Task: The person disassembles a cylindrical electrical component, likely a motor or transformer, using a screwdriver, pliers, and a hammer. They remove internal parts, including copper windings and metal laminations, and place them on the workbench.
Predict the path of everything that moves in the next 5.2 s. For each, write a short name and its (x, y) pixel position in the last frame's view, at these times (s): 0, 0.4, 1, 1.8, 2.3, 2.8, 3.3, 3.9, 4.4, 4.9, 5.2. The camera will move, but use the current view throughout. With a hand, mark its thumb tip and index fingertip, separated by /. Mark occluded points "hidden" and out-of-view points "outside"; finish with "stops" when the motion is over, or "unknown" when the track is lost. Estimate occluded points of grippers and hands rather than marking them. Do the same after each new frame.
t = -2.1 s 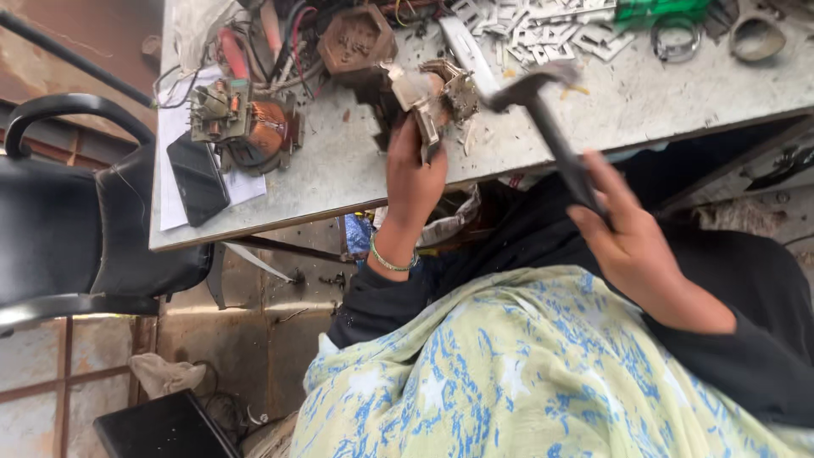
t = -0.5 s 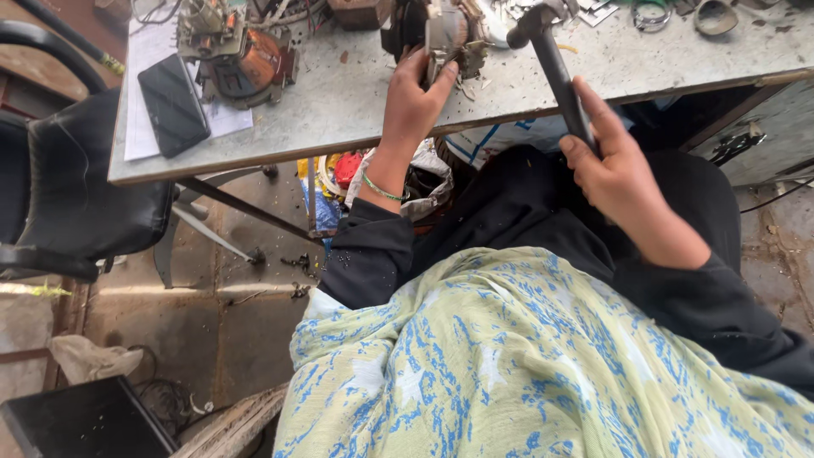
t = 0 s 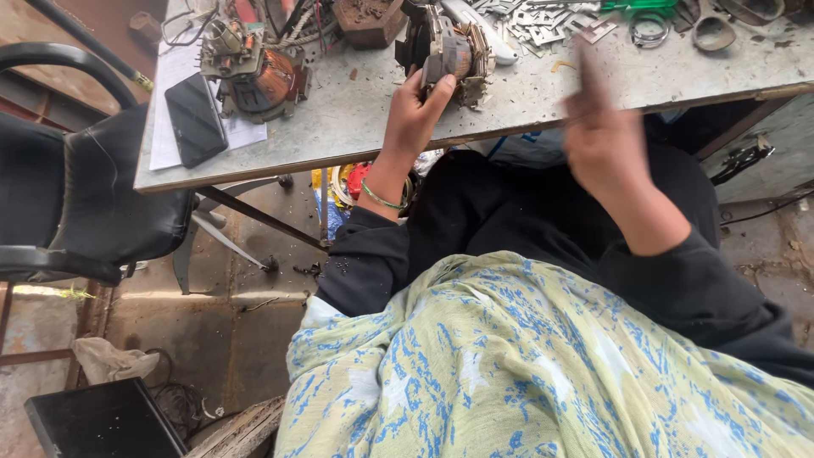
claw hammer with dark handle: (589, 83) (685, 34) (686, 31) (552, 53) (634, 25) (629, 32) (591, 41) (579, 23) stops
copper-wound yoke with white plastic frame: (445, 53) (434, 49) (436, 42) (424, 44) (424, 40) (426, 41) (431, 45) (421, 34) (422, 34) (425, 42) (423, 40)
left hand: (451, 78)/(452, 71) (461, 81)/(452, 68) (456, 74)/(447, 64) (453, 80)/(441, 59) (429, 74)/(439, 68) (426, 78)/(436, 61) (441, 83)/(443, 73) (432, 59)/(438, 53) (434, 60)/(438, 52) (454, 84)/(438, 55) (445, 81)/(430, 54)
right hand: (571, 116)/(583, 54) (616, 102)/(656, 34) (566, 116)/(577, 47) (566, 118)/(570, 59) (600, 113)/(618, 47) (609, 126)/(636, 58) (598, 92)/(608, 30) (486, 70)/(474, 57) (452, 91)/(471, 73) (458, 93)/(480, 66) (461, 88)/(477, 64)

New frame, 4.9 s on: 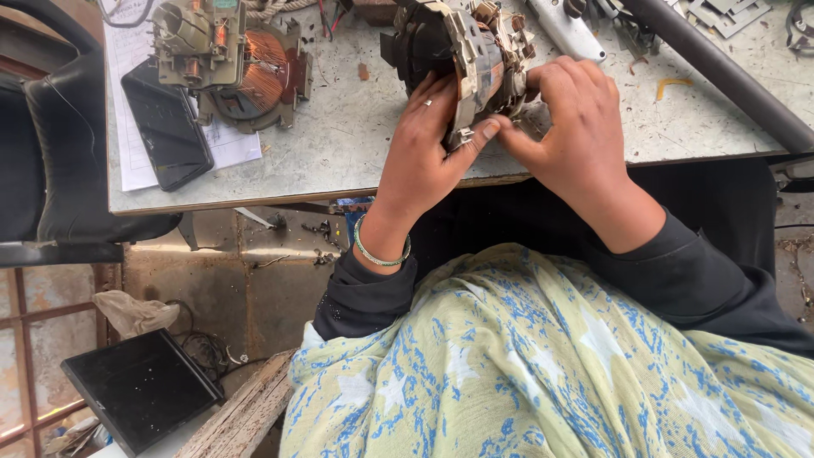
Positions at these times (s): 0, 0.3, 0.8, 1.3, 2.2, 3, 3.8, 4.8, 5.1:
claw hammer with dark handle: (712, 61) (712, 61) (712, 61) (712, 61) (751, 11) (800, 124) (663, 121) (624, 144) (691, 70)
copper-wound yoke with white plastic frame: (460, 61) (458, 54) (459, 54) (466, 57) (476, 69) (472, 108) (482, 109) (395, 73) (387, 69)
left hand: (497, 128)/(478, 79) (484, 118)/(466, 74) (476, 116)/(459, 69) (477, 118)/(460, 72) (492, 54)/(448, 75) (476, 161)/(468, 133) (492, 164)/(482, 133) (402, 126)/(403, 106) (389, 122)/(397, 108)
right hand: (500, 123)/(537, 92) (506, 117)/(533, 86) (502, 136)/(536, 104) (498, 135)/(533, 117) (749, 70)/outside (720, 220)/(749, 169) (669, 197)/(686, 123) (633, 196)/(635, 129) (710, 115)/(727, 54)

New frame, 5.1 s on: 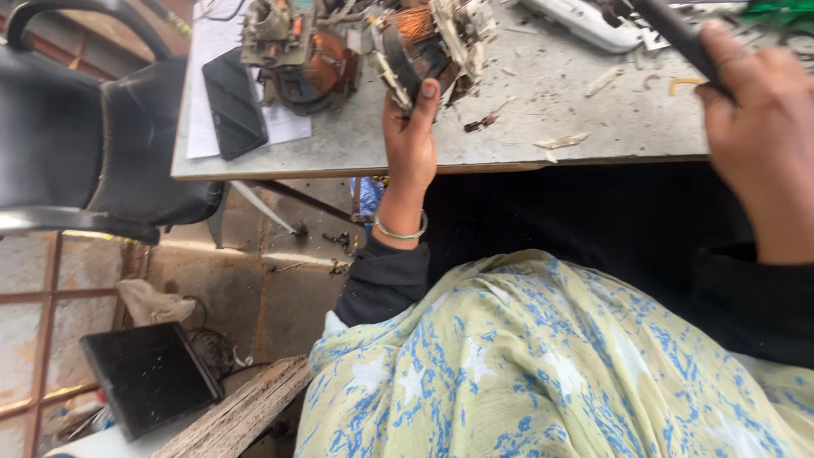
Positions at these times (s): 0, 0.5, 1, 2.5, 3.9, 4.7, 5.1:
copper-wound yoke with white plastic frame: (430, 45) (409, 53) (410, 53) (429, 62) (440, 115) (411, 84) (418, 104)
small copper coil on metal core: (481, 122) (481, 122) (481, 122) (481, 122) (481, 122) (503, 98) (506, 103)
left hand: (427, 89)/(434, 82) (395, 88)/(402, 67) (408, 92)/(410, 70) (446, 99)/(432, 73) (416, 141)/(427, 97) (421, 120)/(430, 134) (471, 159)/(478, 146)
right hand: (702, 93)/(714, 38) (562, 119)/(559, 104) (439, 92)/(480, 62) (484, 98)/(485, 50) (526, 134)/(539, 118) (508, 101)/(515, 91) (516, 103)/(521, 94)

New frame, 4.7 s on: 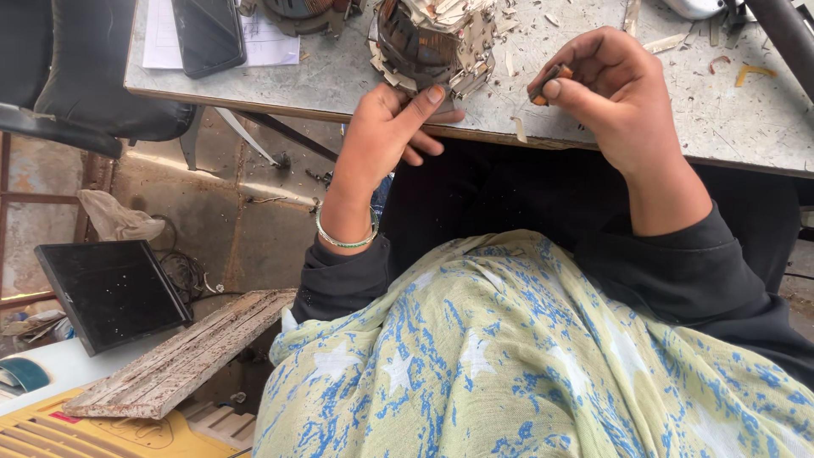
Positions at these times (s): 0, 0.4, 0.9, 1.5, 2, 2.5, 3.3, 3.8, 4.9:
copper-wound yoke with white plastic frame: (432, 41) (436, 79) stops
small copper coil on metal core: (549, 85) (554, 95) (525, 131) (526, 142) (525, 148) (520, 138) (505, 147) (535, 161) (513, 171)
left hand: (436, 89)/(444, 106) (491, 153)/(500, 133) (507, 150)/(527, 149) (513, 163)/(530, 156) (517, 154)/(524, 158) (511, 139)/(519, 134) (510, 153)/(515, 145) (496, 148)/(496, 144) (504, 161)/(494, 162)
right hand: (551, 85)/(562, 73) (561, 91)/(570, 81) (519, 195)/(542, 162) (541, 180)/(539, 181) (541, 177)/(555, 181) (537, 167)/(552, 171) (516, 189)/(525, 186) (555, 155)/(564, 159) (556, 162)/(570, 167)

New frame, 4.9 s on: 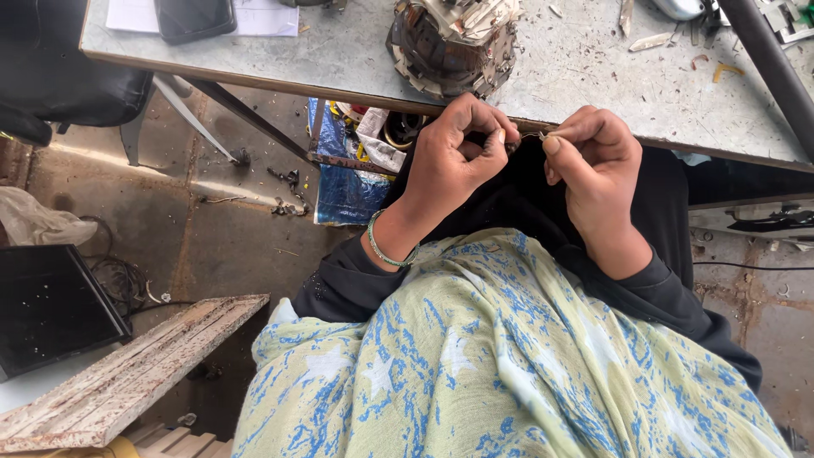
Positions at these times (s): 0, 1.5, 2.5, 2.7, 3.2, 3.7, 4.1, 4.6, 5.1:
small copper coil on metal core: (519, 140) (518, 160) (545, 139) (545, 137) (546, 135) (544, 136) (536, 143) (543, 140) (532, 143)
left hand: (504, 134)/(495, 135) (467, 125)/(460, 110) (520, 157)/(521, 147) (520, 158)/(520, 146) (516, 154)/(517, 145) (520, 157)/(517, 147) (518, 149)/(515, 135) (510, 142)/(506, 132) (516, 148)/(510, 137)
right hand: (551, 139)/(564, 144) (523, 167)/(526, 154) (537, 159)/(566, 119) (539, 160)/(567, 125) (534, 154)/(557, 128) (539, 159)/(561, 128) (544, 157)/(553, 124) (559, 141)/(562, 114) (531, 164)/(533, 121)

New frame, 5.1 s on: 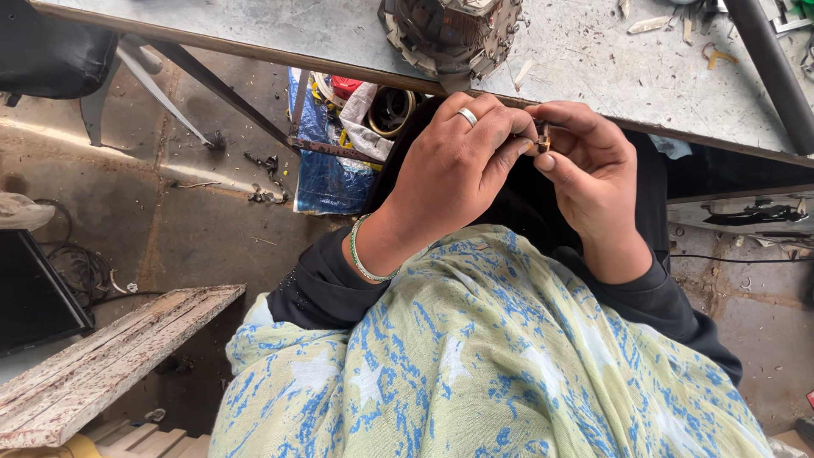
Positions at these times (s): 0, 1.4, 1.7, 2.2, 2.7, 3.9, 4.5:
small copper coil on metal core: (543, 137) (532, 163) (530, 172) (529, 165) (552, 117) (528, 121) (542, 113)
left hand: (527, 142)/(523, 130) (522, 161)/(530, 145) (525, 167)/(524, 161) (523, 155)/(513, 150) (508, 158)/(486, 123) (528, 149)/(528, 102) (531, 133)/(546, 98)
right hand: (540, 160)/(544, 114) (536, 176)/(529, 138) (526, 190)/(531, 151) (520, 178)/(536, 142) (534, 144)/(576, 89) (542, 137)/(553, 124) (547, 131)/(558, 108)

